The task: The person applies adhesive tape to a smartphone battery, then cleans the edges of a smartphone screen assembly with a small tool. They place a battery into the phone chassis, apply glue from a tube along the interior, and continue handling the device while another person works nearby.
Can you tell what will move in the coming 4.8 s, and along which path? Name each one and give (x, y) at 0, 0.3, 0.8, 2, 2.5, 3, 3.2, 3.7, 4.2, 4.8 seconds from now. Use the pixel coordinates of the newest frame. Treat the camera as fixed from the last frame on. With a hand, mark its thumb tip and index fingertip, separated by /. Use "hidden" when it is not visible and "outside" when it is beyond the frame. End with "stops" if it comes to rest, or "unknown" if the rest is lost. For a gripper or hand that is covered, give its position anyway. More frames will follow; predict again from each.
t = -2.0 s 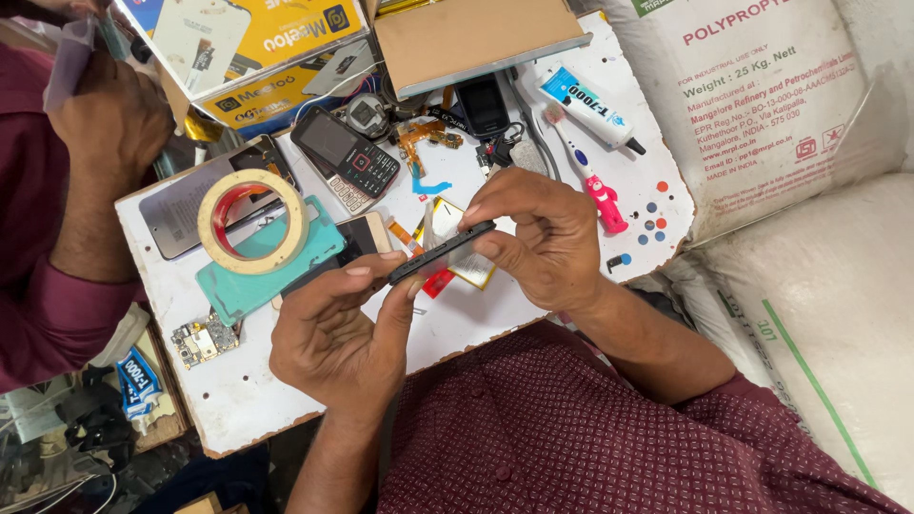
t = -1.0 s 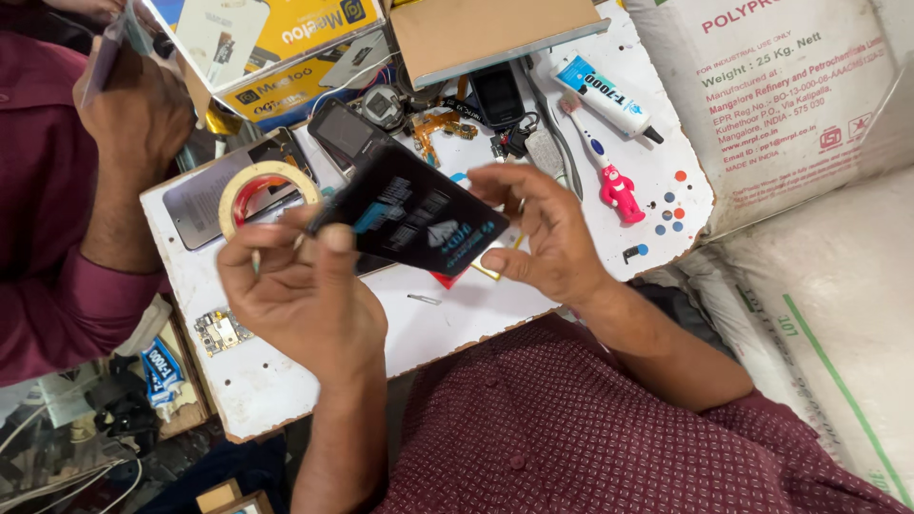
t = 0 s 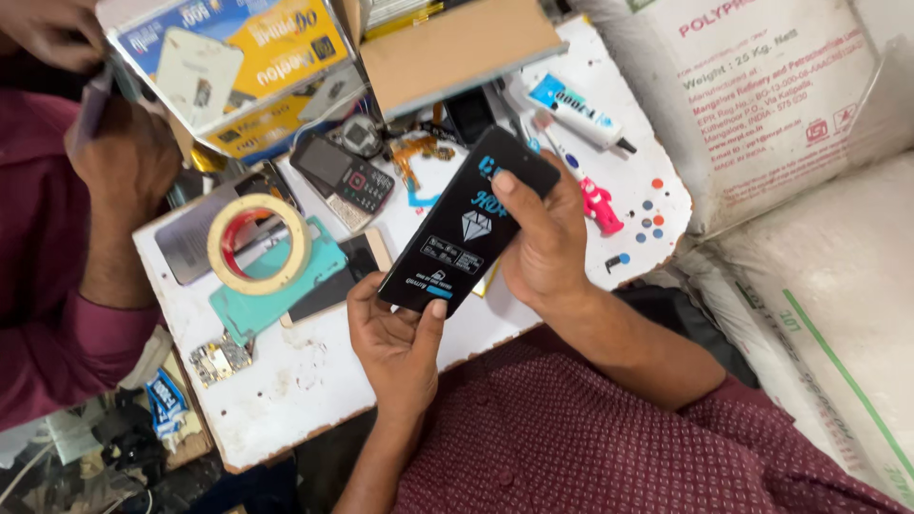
black smartphone with open back: (468, 223) (473, 238) (460, 267) (470, 246) (485, 193) (481, 197) (483, 199) (469, 199) (449, 187) (410, 218)
left hand: (439, 302)/(387, 268) (434, 314)/(394, 270) (377, 246)/(409, 199) (404, 269)/(417, 231) (422, 325)/(427, 289) (450, 308)/(417, 276) (449, 309)/(423, 282) (432, 300)/(407, 277) (396, 284)/(362, 249) (451, 264)/(340, 185)
right hand: (502, 176)/(506, 166) (488, 191)/(490, 182) (447, 232)/(456, 221) (460, 188)/(468, 189) (492, 125)/(481, 120) (497, 117)/(476, 125) (499, 123)/(481, 126) (489, 130)/(471, 136) (484, 124)/(479, 119) (399, 231)/(422, 185)

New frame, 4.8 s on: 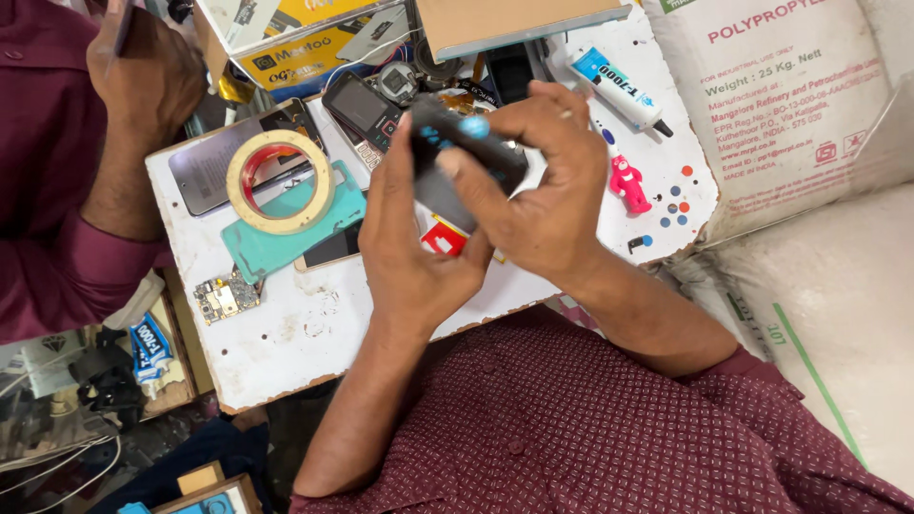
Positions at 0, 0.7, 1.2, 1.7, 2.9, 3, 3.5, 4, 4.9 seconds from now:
black smartphone with open back: (463, 164) (370, 261) (385, 268) (401, 268) (392, 266) (391, 269) (390, 276) (370, 260) (396, 259)
left hand: (491, 221)/(398, 122) (399, 324)/(383, 197) (419, 328)/(392, 207) (431, 330)/(389, 217) (425, 329)/(390, 209) (425, 330)/(391, 211) (418, 340)/(389, 220) (406, 312)/(366, 200) (441, 323)/(398, 203)
right hand: (453, 174)/(483, 128) (425, 310)/(403, 247) (451, 274)/(450, 247) (453, 287)/(422, 239) (441, 264)/(450, 252) (443, 262)/(454, 252) (464, 229)/(476, 216) (464, 304)/(470, 307) (411, 279)/(401, 257)

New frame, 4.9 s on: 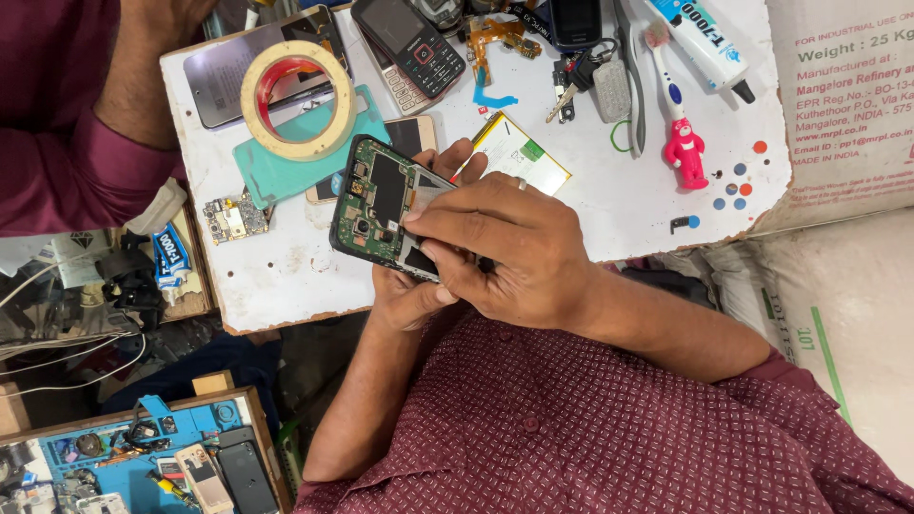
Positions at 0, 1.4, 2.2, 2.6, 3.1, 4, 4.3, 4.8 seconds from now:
black smartphone with open back: (414, 217) (427, 206) (416, 204) (426, 207) (394, 202) (415, 224) (416, 230) (422, 232)
left hand: (454, 297)/(425, 152) (462, 275)/(426, 146) (459, 271)/(413, 154) (463, 271)/(425, 167) (421, 268)/(408, 141) (432, 302)/(448, 156) (427, 307)/(454, 161) (429, 306)/(450, 186)
right hand: (428, 243)/(419, 218) (435, 264)/(428, 208) (427, 286)/(424, 196) (429, 275)/(426, 201) (451, 333)/(439, 212) (454, 373)/(424, 239) (449, 373)/(425, 240) (431, 366)/(422, 234)

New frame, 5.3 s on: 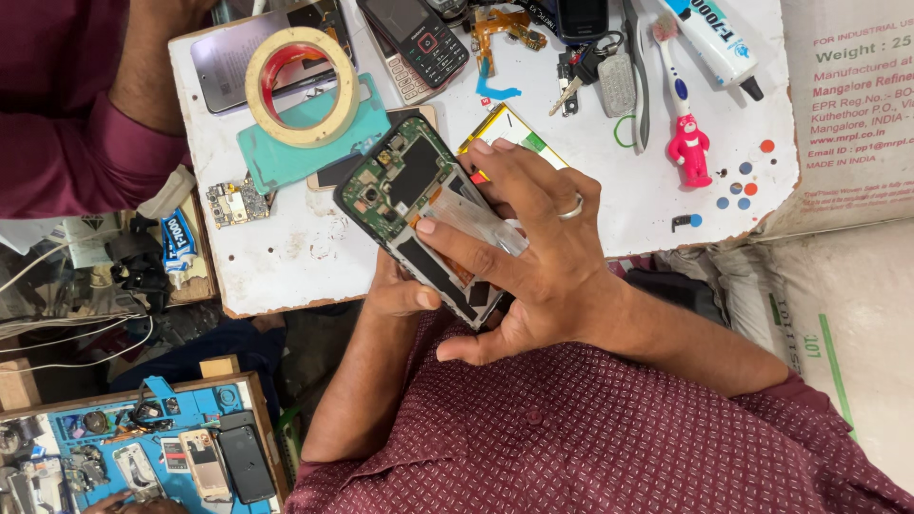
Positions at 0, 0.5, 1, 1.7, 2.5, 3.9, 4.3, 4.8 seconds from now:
black smartphone with open back: (427, 221) (404, 211) (405, 209) (374, 203) (389, 208) (377, 202) (399, 197) (417, 184)
left hand: (432, 296)/(457, 181) (420, 289)/(443, 154) (432, 287)/(429, 140) (393, 280)/(394, 128) (402, 297)/(423, 139) (388, 279)/(406, 126) (413, 282)/(425, 125) (418, 279)/(450, 136)
right hand: (437, 361)/(431, 225) (458, 335)/(455, 207) (462, 281)/(478, 271) (472, 306)/(440, 287) (444, 387)/(426, 256) (457, 357)/(447, 243) (456, 256)/(473, 160) (425, 227)/(426, 139)

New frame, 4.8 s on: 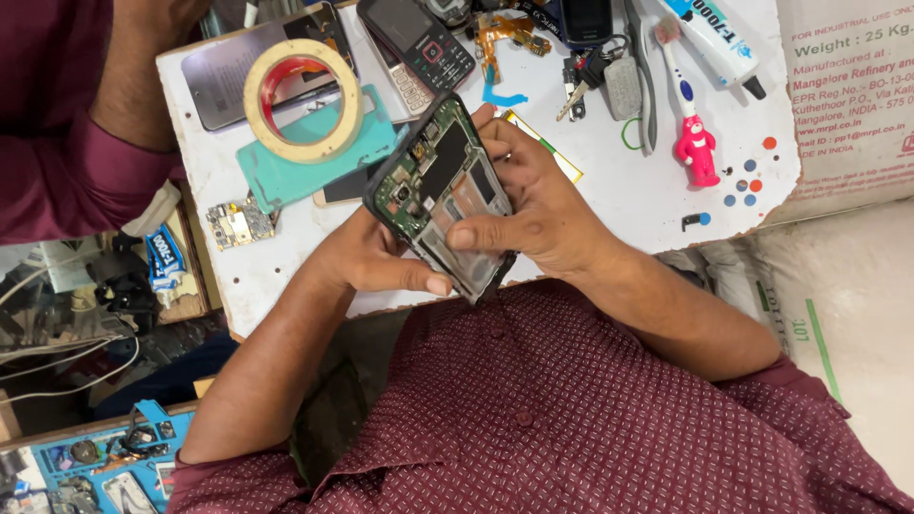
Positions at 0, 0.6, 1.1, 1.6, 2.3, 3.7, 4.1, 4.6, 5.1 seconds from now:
black smartphone with open back: (444, 198) (462, 190) (557, 152) (553, 159) (534, 172) (529, 171) (510, 176) (483, 189) (448, 202)
left hand: (450, 295)/(475, 148) (438, 275)/(482, 138) (473, 198)/(545, 148) (485, 196)/(526, 173) (481, 213)/(504, 199) (485, 245)/(496, 238) (527, 218)/(466, 132) (466, 215)/(480, 142) (438, 250)/(421, 115)
right hand: (457, 242)/(448, 151) (466, 226)/(454, 179) (547, 159)/(542, 149) (558, 170)/(543, 159) (542, 181)/(527, 171) (541, 179)/(528, 171) (524, 200)/(521, 122) (516, 182)/(518, 102) (524, 175)/(535, 96)

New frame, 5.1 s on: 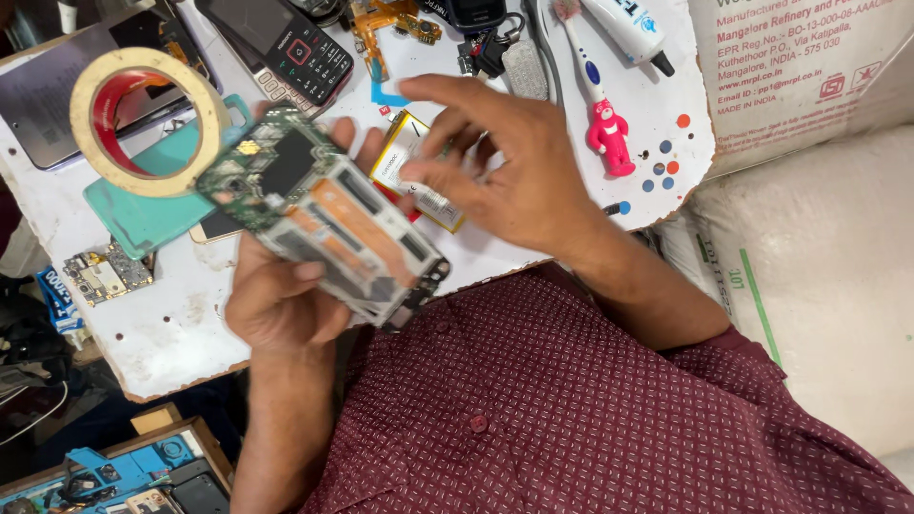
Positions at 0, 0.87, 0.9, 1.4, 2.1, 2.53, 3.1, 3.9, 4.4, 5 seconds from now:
black smartphone with open back: (326, 217) (292, 204) (290, 201) (318, 209) (373, 219) (341, 207) (363, 237) (361, 235) (327, 287) (353, 292)
white battery with yellow edges: (417, 171) (453, 194) (454, 196) (467, 227) stops
blue and white T-7000 glue tube: (626, 23) (626, 23) (626, 23) (626, 23) (511, 64) (397, 154) (422, 170) (421, 162) (385, 215) (403, 229)
left hand: (317, 274)/(281, 119) (284, 262)/(223, 105) (280, 260)/(226, 106) (297, 246)/(271, 112) (354, 234)/(375, 133) (316, 231)/(331, 141) (339, 241)/(359, 143) (326, 254)/(360, 164) (277, 287)/(324, 192) (277, 254)/(306, 165)
right hand: (410, 179)/(407, 90) (475, 194)/(476, 161) (478, 194)/(478, 163) (668, 50)/outside (543, 136)/(571, 66) (469, 227)/(468, 132) (474, 187)/(480, 159) (594, 78)/outside unknown

